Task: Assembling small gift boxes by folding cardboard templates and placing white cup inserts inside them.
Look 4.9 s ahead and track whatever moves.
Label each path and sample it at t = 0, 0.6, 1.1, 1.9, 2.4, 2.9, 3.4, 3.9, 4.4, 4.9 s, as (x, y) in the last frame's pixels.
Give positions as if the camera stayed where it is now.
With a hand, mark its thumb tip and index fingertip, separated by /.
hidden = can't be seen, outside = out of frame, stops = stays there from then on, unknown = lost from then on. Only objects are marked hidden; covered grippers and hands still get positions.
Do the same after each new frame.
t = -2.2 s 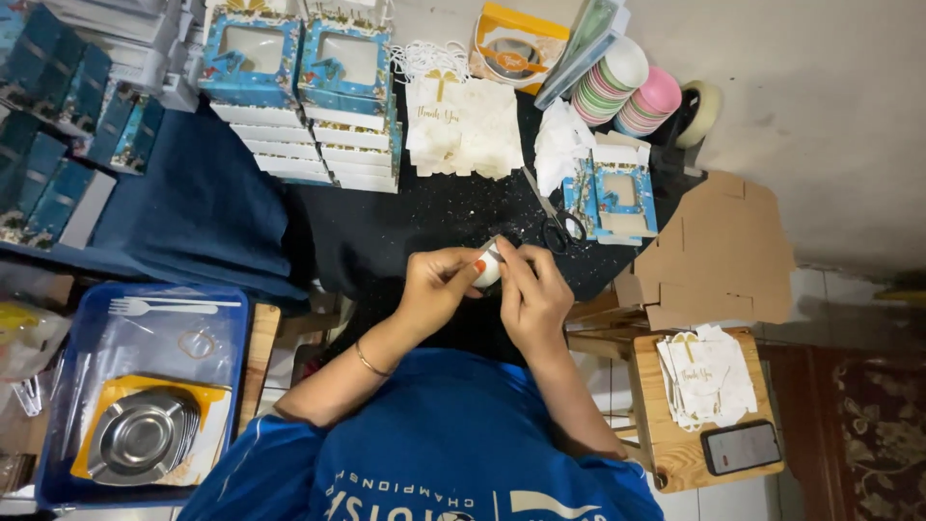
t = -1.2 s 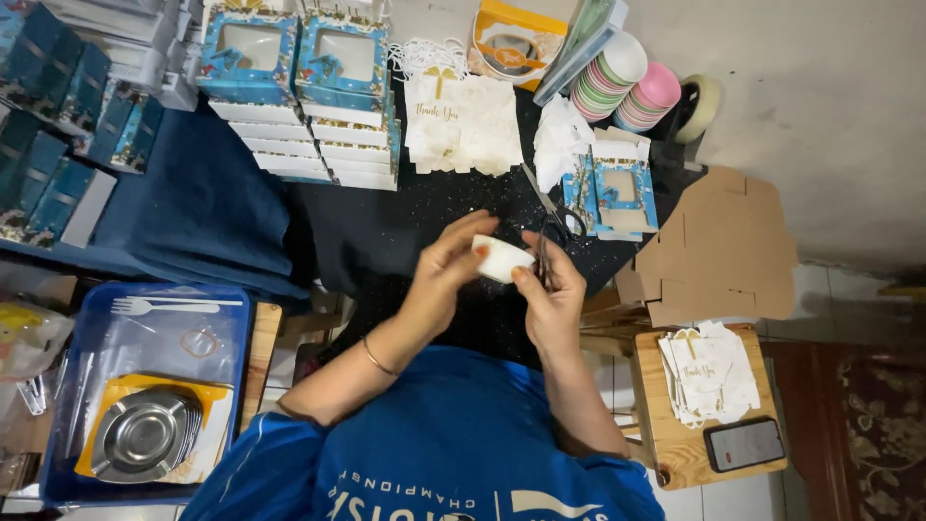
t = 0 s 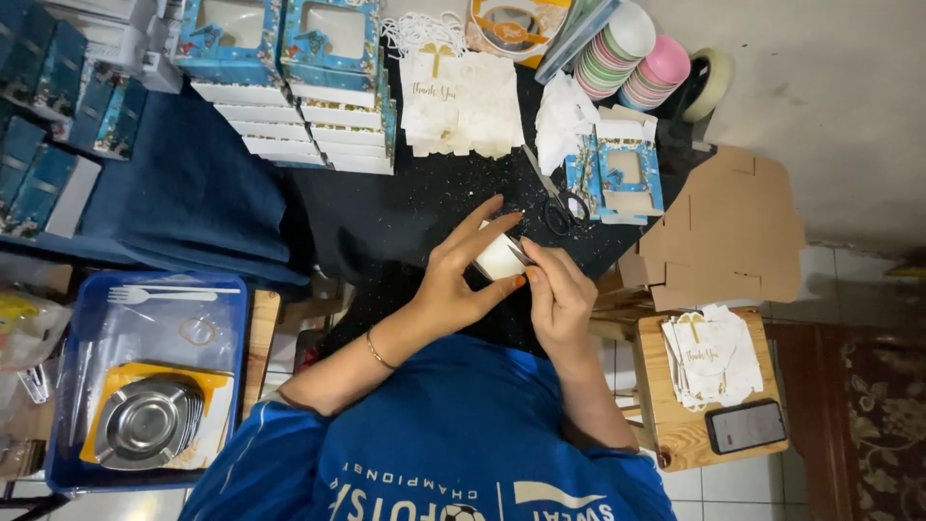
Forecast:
small white cup: (499, 256) (490, 252) (483, 245) (483, 245) (479, 243) (490, 256) stops
small black thread snips: (521, 253) (556, 232) (532, 245) (517, 260) (512, 241) (528, 229) (513, 239) (524, 247) stops
left hand: (523, 276)/(517, 215) (481, 261)/(500, 194) (457, 232)/(503, 205) (504, 269)/(493, 210) (495, 266)/(490, 211) (505, 280)/(504, 223) (499, 274)/(494, 219) (514, 275)/(495, 219) (515, 279)/(492, 231) (513, 273)/(485, 223)
right hand: (534, 264)/(524, 240) (563, 249)/(556, 223) (539, 257)/(544, 227) (521, 265)/(521, 241) (520, 246)/(515, 224) (537, 235)/(532, 216) (521, 246)/(514, 223) (528, 255)/(517, 229) stops

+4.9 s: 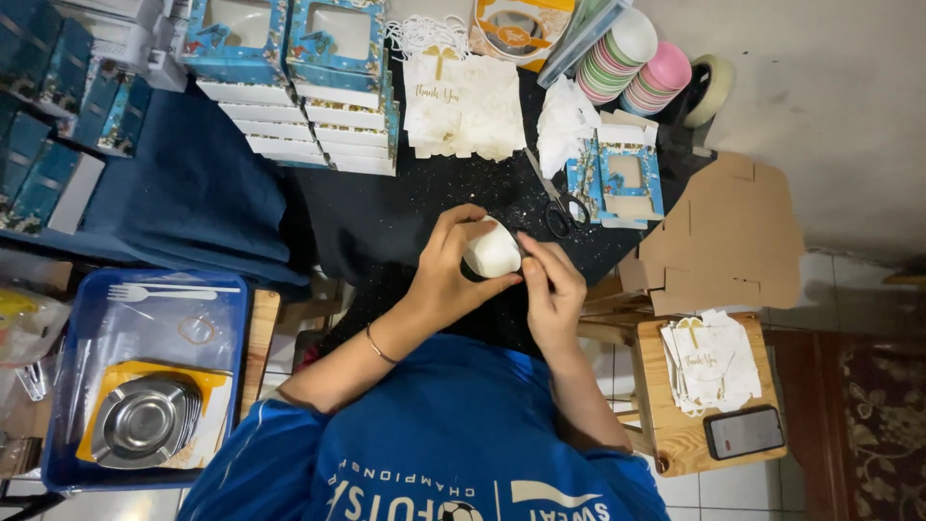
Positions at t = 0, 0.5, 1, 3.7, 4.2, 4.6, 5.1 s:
small white cup: (492, 250) (504, 258) (498, 251) (474, 193) (474, 193) (470, 191) (460, 178)
small black thread snips: (522, 249) (556, 250) (520, 251) (525, 189) hidden hidden hidden
left hand: (516, 274)/(489, 225) (524, 292)/(493, 218) (516, 271)/(496, 258) (386, 325)/(395, 343) (475, 244)/(469, 160) (479, 223)/(478, 161) (471, 207)/(462, 147)
right hand: (527, 256)/(521, 235) (535, 255)/(534, 238) (528, 259)/(522, 233) (537, 213)/(532, 200) (507, 180)/(503, 161) (475, 119)/(507, 78) (482, 128)/(494, 91)

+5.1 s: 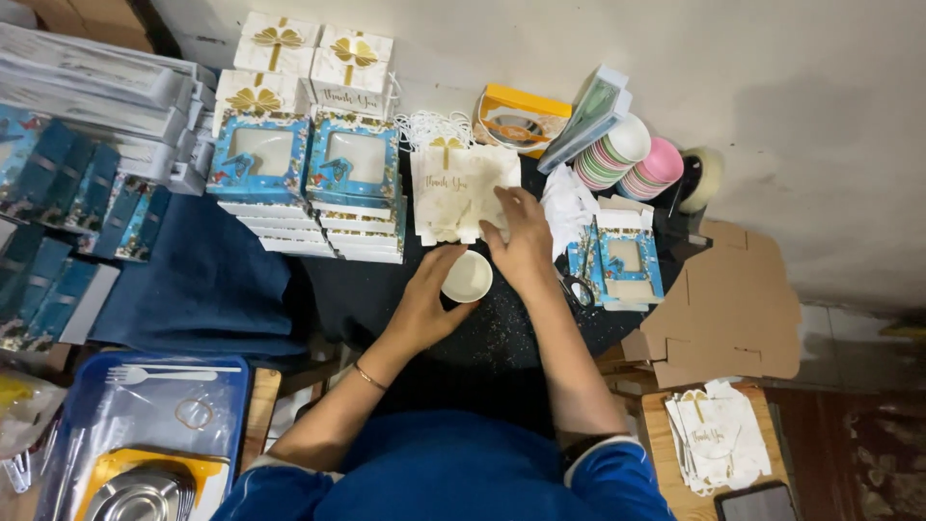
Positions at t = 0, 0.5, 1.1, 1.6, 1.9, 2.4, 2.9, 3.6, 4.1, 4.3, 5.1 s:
white and gold Thank You box template: (466, 191) (467, 193) (487, 192) (500, 191) (473, 198) (462, 194) (462, 194) (459, 205) stops
orange package with steel ashtray: (521, 122) (521, 122) (521, 122) (521, 122) (521, 122) (501, 124) (504, 121) (518, 126) stops
right hand: (485, 220)/(497, 188) (481, 211)/(513, 168) (532, 196)/(542, 177) (552, 193)/(556, 169) (529, 191)/(531, 184) (521, 133)/(517, 115) (524, 138)/(520, 106) (503, 218)/(517, 193) (508, 215)/(519, 194) stops

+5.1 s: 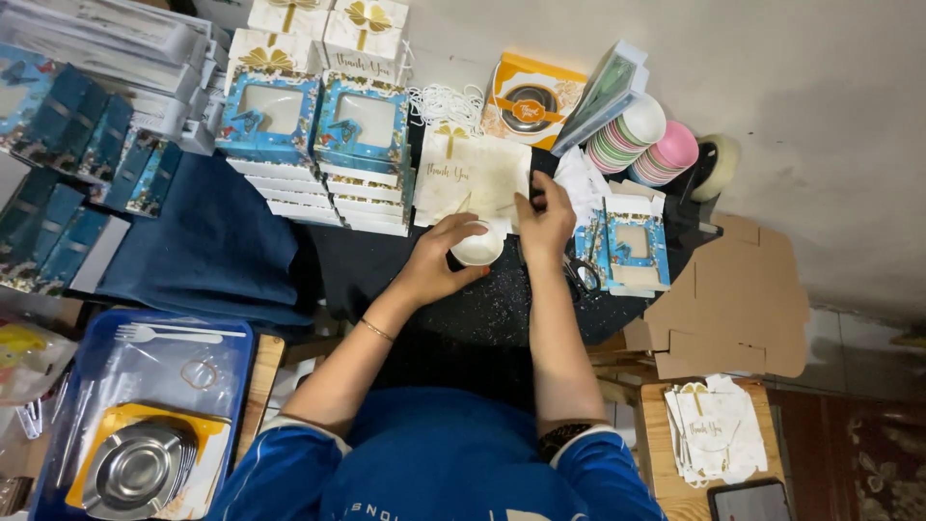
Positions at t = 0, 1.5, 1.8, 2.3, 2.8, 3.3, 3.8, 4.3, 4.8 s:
small white cup: (476, 245) (471, 244) (449, 247) (450, 258) (442, 276) stops
white and gold Thank You box template: (473, 178) (480, 174) (488, 175) (554, 192) (552, 284) (556, 300) (561, 339) (537, 373) (553, 384)
left hand: (485, 268)/(486, 230) (487, 260)/(481, 214) (468, 265)/(464, 228) (472, 270)/(461, 225) (535, 319)/(529, 214) (532, 327)/(513, 230) (522, 377)/(534, 279) (500, 409)/(528, 345) (501, 416)/(539, 367)
right hand: (520, 194)/(535, 175) (476, 213)/(497, 180) (504, 191)/(502, 194) (617, 205)/(603, 207) (599, 261)/(582, 269) (640, 287)/(629, 270) (592, 372)/(622, 278) (588, 431)/(585, 340) (590, 314)/(591, 326)

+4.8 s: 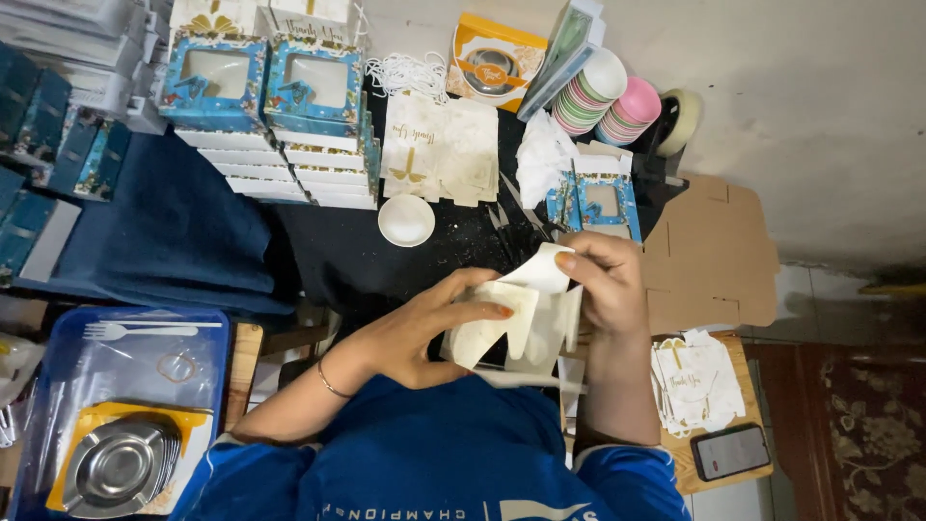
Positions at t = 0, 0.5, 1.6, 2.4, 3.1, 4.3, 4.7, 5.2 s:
white and gold Thank You box template: (518, 318) (509, 316) (504, 323) (497, 314) (494, 320) (500, 339) (496, 320) (489, 312)
left hand: (474, 364)/(507, 308) (474, 364)/(493, 292) (474, 375)/(494, 306) (479, 370)/(486, 307) (483, 373)/(486, 288) (477, 383)/(503, 326) (485, 376)/(502, 311) (486, 363)/(502, 306)
right hand: (557, 259)/(560, 271) (572, 364)/(535, 303) (526, 314)/(590, 254) (542, 318)/(572, 283) (527, 336)/(512, 308) (580, 345)/(528, 331) (509, 320)/(525, 267) (523, 287)/(523, 264)

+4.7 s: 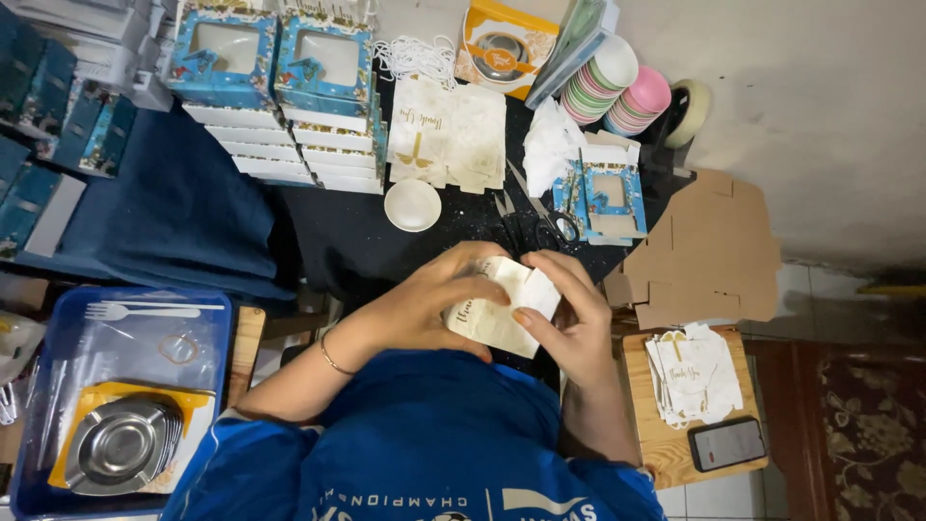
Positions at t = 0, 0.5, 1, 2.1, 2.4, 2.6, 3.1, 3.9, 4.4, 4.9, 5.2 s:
white and gold Thank You box template: (503, 307) (496, 298) (497, 309) (491, 284) (493, 288) (490, 285) (485, 300) (491, 310) (485, 311) (495, 323) (499, 322)
left hand: (491, 362)/(510, 297) (491, 350)/(510, 292) (499, 357)/(519, 277) (500, 330)/(500, 249) (500, 330)/(498, 245) (493, 335)/(496, 250) (497, 346)/(505, 267) (496, 357)/(511, 333) (502, 368)/(517, 340) (500, 379)/(516, 342) (506, 384)/(520, 350)
right hand: (516, 307)/(534, 254) (531, 275)/(531, 252) (523, 278)/(527, 274) (513, 307)/(504, 303) (510, 310)/(506, 308) (502, 317)/(508, 293) (486, 336)/(517, 260) (522, 296)/(525, 276) (534, 288)/(535, 297) (538, 300)/(534, 284) (550, 300)/(542, 287)

